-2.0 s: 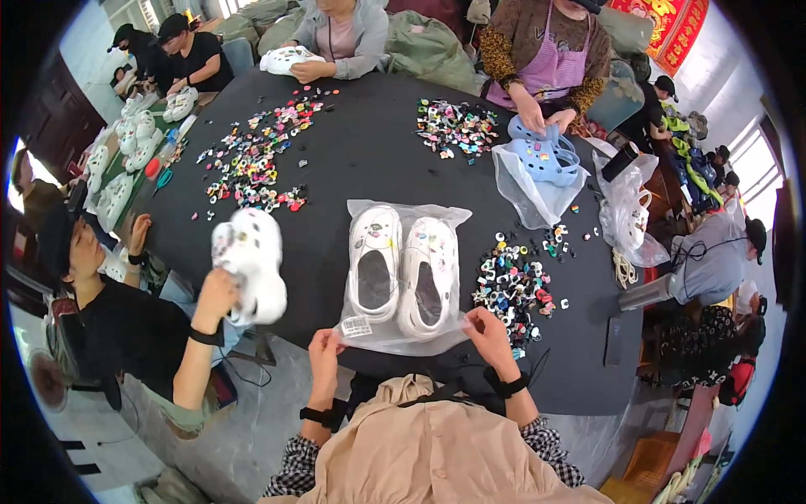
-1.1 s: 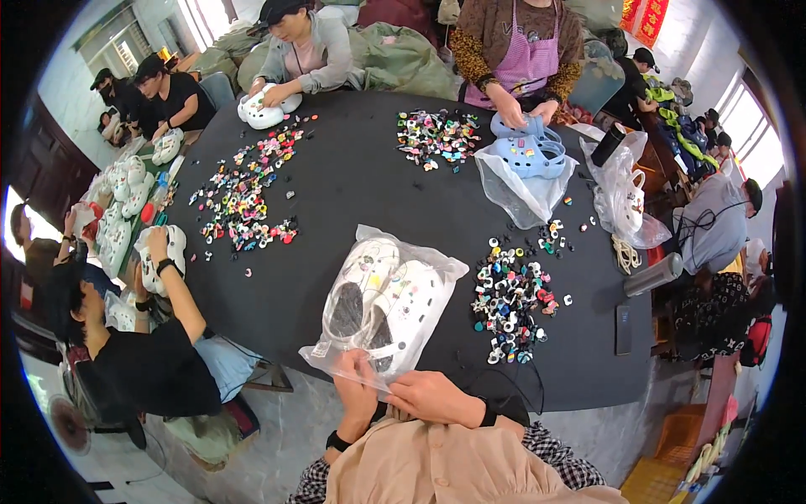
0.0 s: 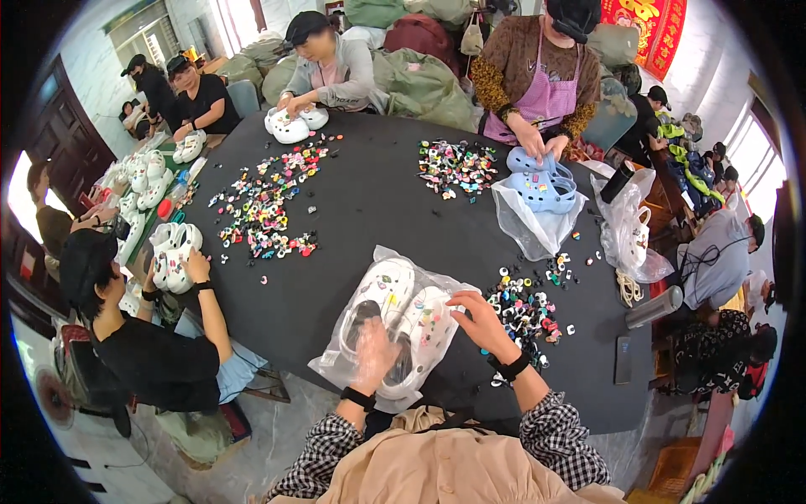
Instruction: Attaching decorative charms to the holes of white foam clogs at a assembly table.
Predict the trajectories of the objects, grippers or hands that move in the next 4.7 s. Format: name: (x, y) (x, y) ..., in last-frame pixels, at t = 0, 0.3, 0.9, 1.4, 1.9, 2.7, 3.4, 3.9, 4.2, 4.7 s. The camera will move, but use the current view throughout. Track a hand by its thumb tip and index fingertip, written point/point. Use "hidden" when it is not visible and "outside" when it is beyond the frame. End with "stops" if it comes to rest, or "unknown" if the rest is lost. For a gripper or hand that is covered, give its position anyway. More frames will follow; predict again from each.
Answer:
white foam clog: (377, 306) (388, 318) (389, 322) (352, 316) (380, 301) (395, 299) stops
white foam clog: (419, 338) (425, 359) (413, 377) (377, 369) (424, 344) stops
clear plastic bag: (395, 328) (404, 336) (435, 316) (555, 285) (580, 276) (425, 363) (322, 384) (362, 332) stops
left hand: (399, 344)/(380, 322) (388, 361)/(387, 344) (368, 381)/(378, 364) (336, 371)/(342, 355) (394, 344)/(385, 322) (360, 380)/(369, 344) (304, 380)/(303, 354) (360, 357)/(364, 330) (369, 331)/(378, 308) (367, 311)/(379, 298)
right hand: (455, 314)/(452, 304) (466, 300)/(465, 288) (522, 259)/(520, 270) (646, 275)/(639, 258) (623, 317)/(613, 283) (432, 366)/(425, 350) (345, 416)/(337, 394) (372, 351)/(380, 351) (382, 373)/(388, 360) (385, 382)/(375, 359)

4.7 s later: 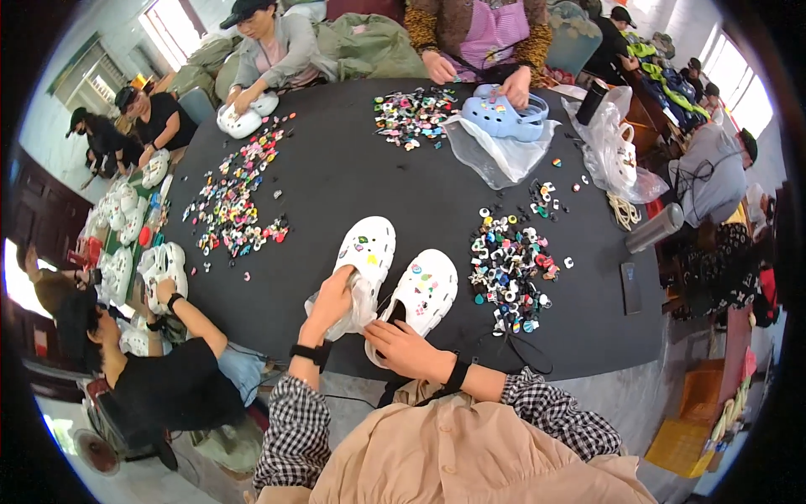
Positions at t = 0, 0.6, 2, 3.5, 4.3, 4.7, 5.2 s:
white foam clog: (361, 262) (362, 267) (375, 261) (358, 279) (355, 282) (363, 279) (363, 278)
white foam clog: (414, 302) (414, 306) (409, 305) (404, 323) stops
clear plastic bag: (345, 307) (331, 308) (327, 310) (321, 326) (326, 326) stops
left hand: (347, 284)/(356, 269) (349, 288)/(349, 273) (372, 301)/(363, 287) (377, 317)/(356, 296) (357, 308)/(346, 288) (329, 294)/(341, 286) (344, 279)/(354, 274)
right hand: (381, 354)/(365, 332) (409, 374)/(390, 348) (558, 305)/(555, 301) (520, 241)/(517, 232) (530, 246)/(532, 242) (530, 247)/(531, 243) (514, 247)/(511, 244)

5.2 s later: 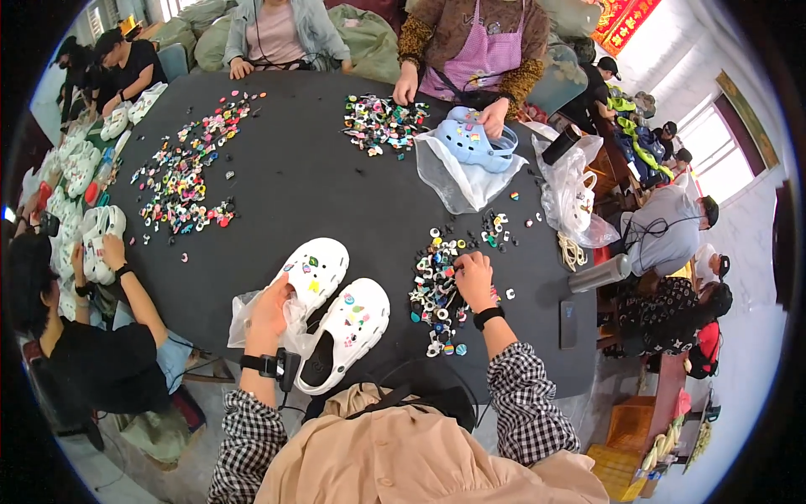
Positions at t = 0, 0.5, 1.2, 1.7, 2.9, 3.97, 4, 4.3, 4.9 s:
right hand: (461, 270)/(459, 267) (447, 272)/(444, 265) (457, 258)/(455, 254) (464, 256)/(459, 252) (447, 274)/(448, 270) (479, 271)/(473, 262) (480, 271)/(474, 261) (480, 277)/(478, 266) (462, 284)/(465, 267)

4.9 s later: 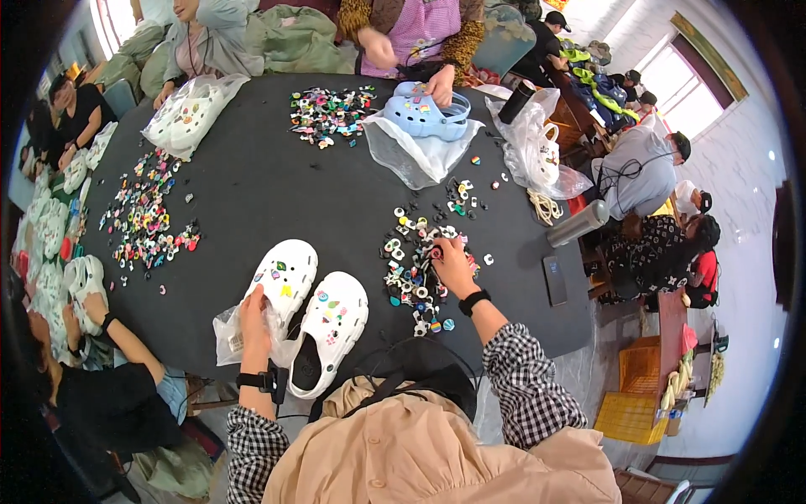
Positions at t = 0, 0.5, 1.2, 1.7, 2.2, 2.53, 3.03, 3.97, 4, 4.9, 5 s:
white foam clog: (280, 283) (276, 283) (279, 284) (285, 283) (281, 291) (286, 285) (289, 284) (295, 285) (296, 284) (286, 285) (289, 284)
clear plastic bag: (244, 335) (240, 329) (244, 334) (253, 332) (251, 336) (256, 333) (258, 334) (265, 339) stops
small dark red charm: hidden hidden hidden (318, 247) (275, 260) (283, 262) (286, 266) (298, 269) (298, 269) (291, 264) (292, 263)
left hand: (259, 285)/(268, 286) (249, 282)/(261, 278) (259, 285)/(267, 279) (272, 286)/(281, 278) (279, 283)/(283, 286) (282, 286)/(281, 286) (285, 289)/(284, 289) (292, 298)/(291, 292) stops
right hand: (437, 258)/(437, 241) (405, 262)/(404, 259) (403, 256)/(405, 252) (323, 251)/(319, 246) (280, 259)/(280, 252) (283, 260)/(283, 255) (285, 265)/(285, 258) (297, 271)/(288, 259) (298, 271)/(288, 259) (327, 276)/(316, 253) (355, 286)/(343, 267)

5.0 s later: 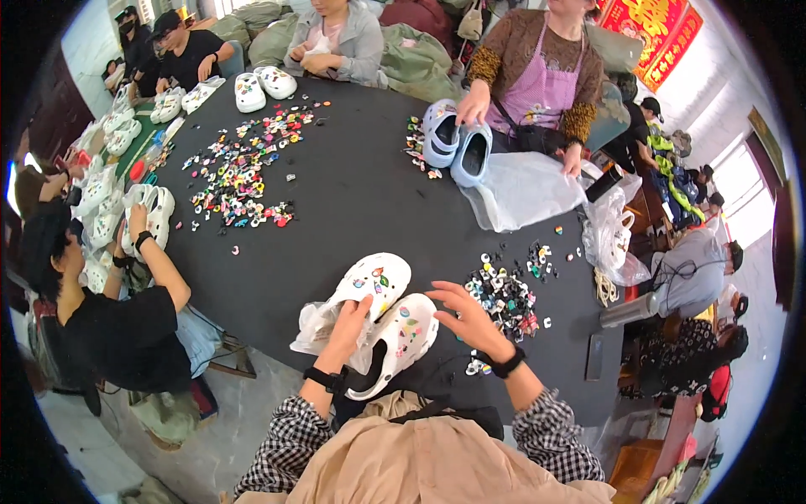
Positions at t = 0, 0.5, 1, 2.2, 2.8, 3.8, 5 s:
clear plastic bag: (325, 330) (308, 323) (308, 316) (306, 325) (311, 327) (299, 316) (317, 317)
rainbow striped charm: hidden hidden hidden (476, 363) (497, 349) (455, 317) (373, 274)
left hand: (370, 302)/(369, 295) (355, 323)/(357, 308) (344, 334)/(347, 310) (353, 341)/(350, 320) (359, 345)/(356, 316) (335, 305)/(334, 292) (367, 290)/(365, 287)
right hand: (437, 313)/(432, 293) (637, 364)/(633, 354) (665, 404)/(665, 392) (471, 366)/(481, 359) (493, 351)/(499, 347) (462, 315)/(455, 316) (379, 277)/(382, 267)

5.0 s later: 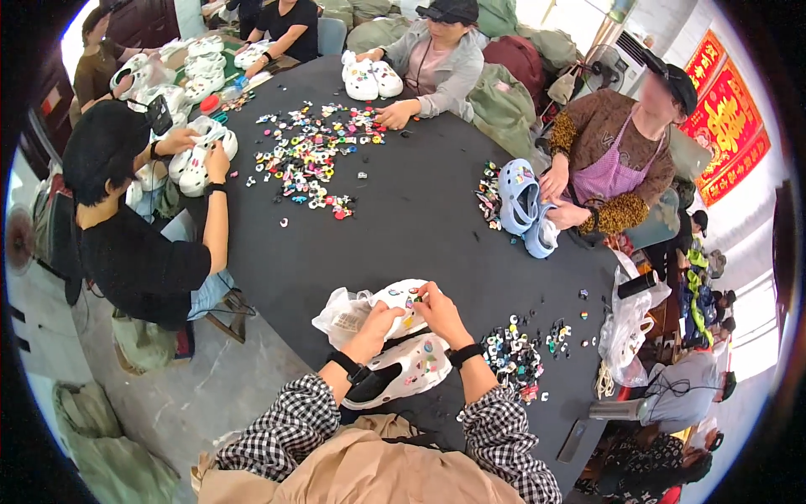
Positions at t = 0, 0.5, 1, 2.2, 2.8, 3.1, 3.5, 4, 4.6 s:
rainbow striped charm: (414, 297) (412, 312) (501, 365) (451, 318) (427, 296) (427, 293) (422, 294) (421, 300) (418, 300)
right hand: (419, 302)/(425, 295) (421, 311)/(425, 307) (499, 369)/(503, 368) (456, 316)/(445, 311) (426, 299)/(431, 295) (424, 297)/(429, 292) (424, 302)/(427, 297) (425, 298)/(433, 274) (421, 306)/(427, 281)

